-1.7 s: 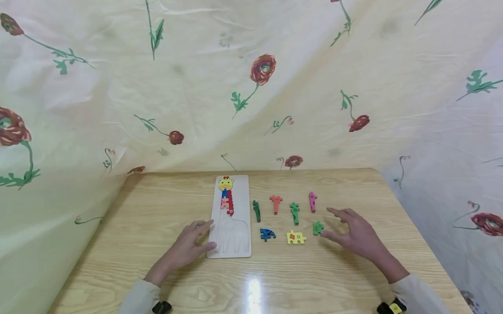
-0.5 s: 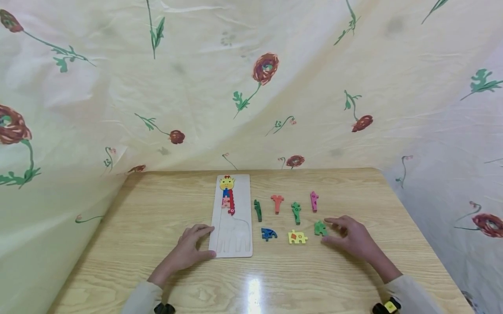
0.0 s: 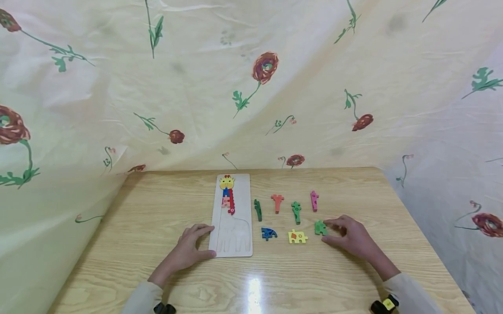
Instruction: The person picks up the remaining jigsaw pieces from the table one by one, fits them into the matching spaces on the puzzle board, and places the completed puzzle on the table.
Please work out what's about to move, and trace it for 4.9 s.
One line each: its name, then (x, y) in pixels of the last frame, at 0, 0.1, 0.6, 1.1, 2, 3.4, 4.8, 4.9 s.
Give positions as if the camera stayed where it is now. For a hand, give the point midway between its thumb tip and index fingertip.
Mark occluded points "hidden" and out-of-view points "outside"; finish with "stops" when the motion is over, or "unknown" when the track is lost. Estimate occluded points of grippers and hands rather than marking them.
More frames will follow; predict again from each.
green square jigsaw piece: (321, 228) (321, 228) (322, 229) (319, 222) (293, 207) (239, 198) (225, 208) (225, 208)
right hand: (331, 231) (331, 231) (333, 231) (331, 225) (304, 210) (249, 200) (235, 210) (235, 210)

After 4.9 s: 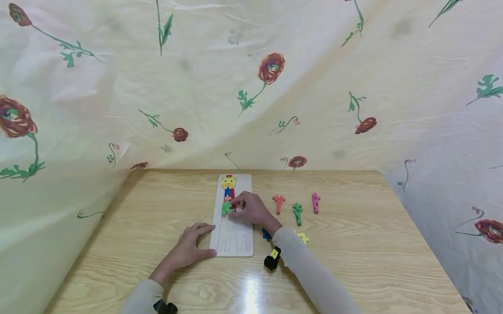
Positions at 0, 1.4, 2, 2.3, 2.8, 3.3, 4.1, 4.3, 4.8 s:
right hand: (237, 210) (238, 209) (262, 206) (274, 209) (297, 220) (309, 232) (310, 241) stops

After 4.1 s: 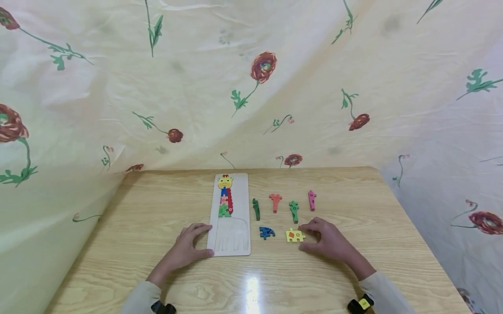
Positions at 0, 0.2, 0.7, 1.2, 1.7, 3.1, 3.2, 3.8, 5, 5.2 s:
yellow jigsaw piece with orange spot: (295, 235) (295, 235) (295, 237) (295, 237) (295, 227) (255, 208) (250, 209) (235, 213) (225, 217) (225, 217)
right hand: (307, 238) (307, 238) (307, 239) (307, 239) (309, 230) (269, 212) (264, 213) (248, 215) (237, 218) (237, 218)

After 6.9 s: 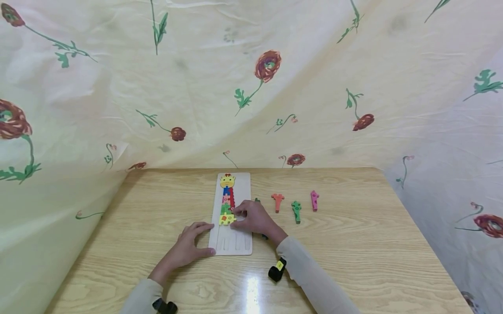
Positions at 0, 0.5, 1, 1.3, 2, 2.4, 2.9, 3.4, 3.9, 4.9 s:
blue curved jigsaw piece: (265, 236) (265, 236) (265, 236) (265, 236) (265, 236) (265, 236) (269, 233) (269, 233) (271, 228) (259, 215)
right hand: (239, 219) (241, 217) (261, 214) (271, 217) (279, 229) (278, 232) (277, 234) (277, 235) (279, 231) (268, 217)

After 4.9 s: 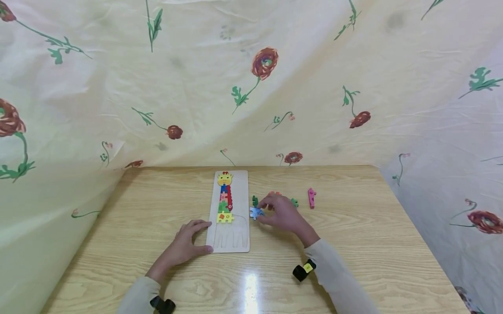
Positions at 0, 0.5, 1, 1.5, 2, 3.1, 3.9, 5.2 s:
blue curved jigsaw piece: (256, 213) (247, 213) (241, 215) (238, 216) stops
right hand: (265, 215) (255, 216) (248, 218) (246, 219) (246, 220) (251, 216) (288, 199) (322, 200)

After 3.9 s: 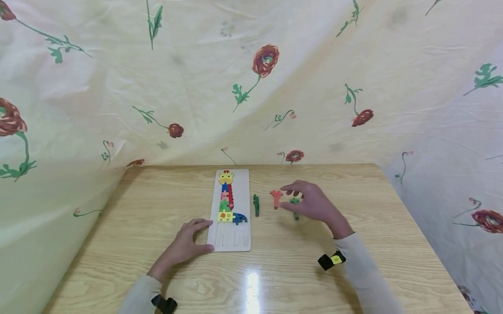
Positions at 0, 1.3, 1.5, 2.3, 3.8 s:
pink leg-shaped jigsaw piece: (313, 197) (313, 197) (313, 197) (313, 197) (298, 192)
right hand: (289, 198) (324, 199) (324, 199) (322, 201) (307, 197)

